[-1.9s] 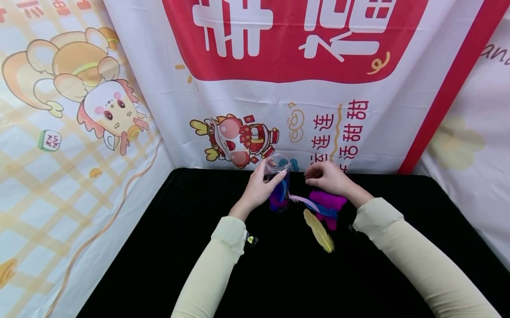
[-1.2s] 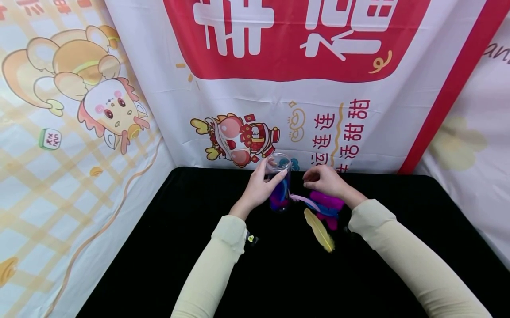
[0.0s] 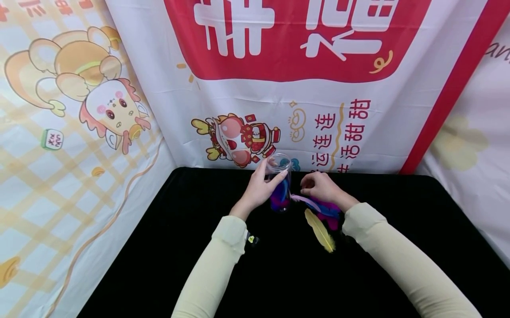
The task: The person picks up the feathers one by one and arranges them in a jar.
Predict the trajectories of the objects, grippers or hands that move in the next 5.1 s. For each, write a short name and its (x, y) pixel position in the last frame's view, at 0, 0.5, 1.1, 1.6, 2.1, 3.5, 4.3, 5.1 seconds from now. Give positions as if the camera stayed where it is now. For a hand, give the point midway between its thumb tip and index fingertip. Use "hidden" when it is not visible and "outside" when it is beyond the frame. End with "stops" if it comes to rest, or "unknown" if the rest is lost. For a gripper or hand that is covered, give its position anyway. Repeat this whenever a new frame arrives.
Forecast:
light pink feather: (307, 201) (307, 201) (300, 199) (298, 198) (298, 198) (308, 193) (307, 189) (303, 183)
right hand: (297, 189) (297, 193) (295, 197) (292, 197) (293, 198) (302, 186) (305, 182) (302, 175)

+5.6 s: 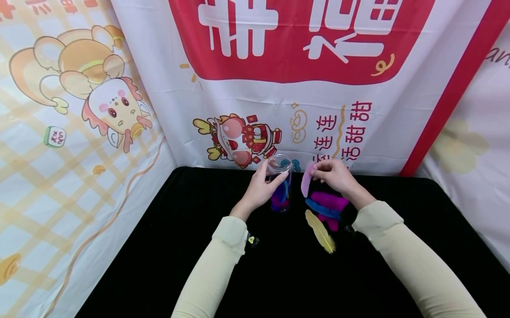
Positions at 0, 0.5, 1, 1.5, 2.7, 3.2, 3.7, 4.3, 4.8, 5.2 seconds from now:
light pink feather: (307, 179) (307, 176) (309, 173) (309, 171) (309, 163) (307, 155) (304, 151) (296, 146) (291, 151) (289, 155)
right hand: (306, 172) (307, 168) (308, 165) (309, 163) (309, 156) (308, 148) (305, 144) (298, 138) (293, 143) (289, 149)

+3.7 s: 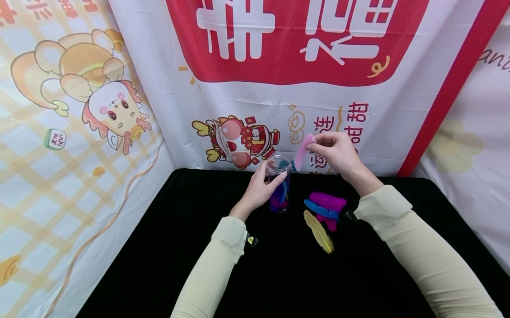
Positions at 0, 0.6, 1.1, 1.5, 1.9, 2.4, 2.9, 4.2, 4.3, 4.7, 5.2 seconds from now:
light pink feather: (301, 152) (293, 147) (288, 152) (287, 156) (286, 158) (283, 161) (280, 163) hidden hidden hidden hidden
right hand: (302, 145) (296, 138) (290, 144) (286, 150) (284, 152) (281, 156) (278, 158) (286, 159) (287, 160) (293, 163) (300, 166)

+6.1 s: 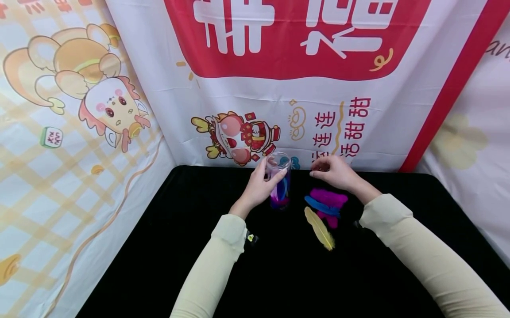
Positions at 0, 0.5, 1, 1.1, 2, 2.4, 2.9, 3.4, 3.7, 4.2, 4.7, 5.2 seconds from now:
magenta feather: (328, 195) (328, 195) (328, 195) (328, 195) (328, 195) (328, 195) (328, 195) (323, 198) (322, 197) (323, 197) (322, 189) (319, 179)
right hand: (306, 172) (308, 178) (310, 180) (310, 180) (312, 184) (312, 186) (312, 190) (312, 194) (311, 194) (312, 193) (312, 185) (312, 174)

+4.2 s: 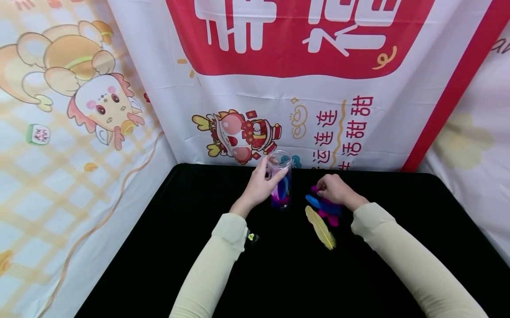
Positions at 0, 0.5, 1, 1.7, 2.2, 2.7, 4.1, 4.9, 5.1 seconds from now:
magenta feather: (324, 196) (324, 189) (320, 178) (316, 170) (315, 169) (313, 166) (309, 167) (303, 158) (301, 155)
right hand: (313, 192) (313, 184) (313, 173) (311, 164) (311, 164) (310, 160) (304, 148) (299, 138) (298, 135)

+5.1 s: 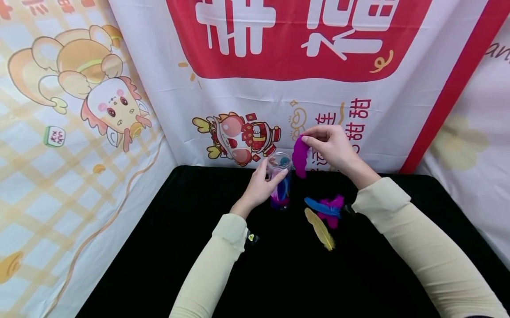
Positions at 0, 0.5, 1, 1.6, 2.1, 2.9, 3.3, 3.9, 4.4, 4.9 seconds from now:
magenta feather: (300, 156) (294, 148) (288, 143) (283, 149) (284, 158) (281, 169) (280, 171) (276, 188) stops
right hand: (297, 137) (294, 128) (290, 122) (284, 130) (282, 143) (278, 157) (276, 159) (276, 159) (278, 154) (286, 154)

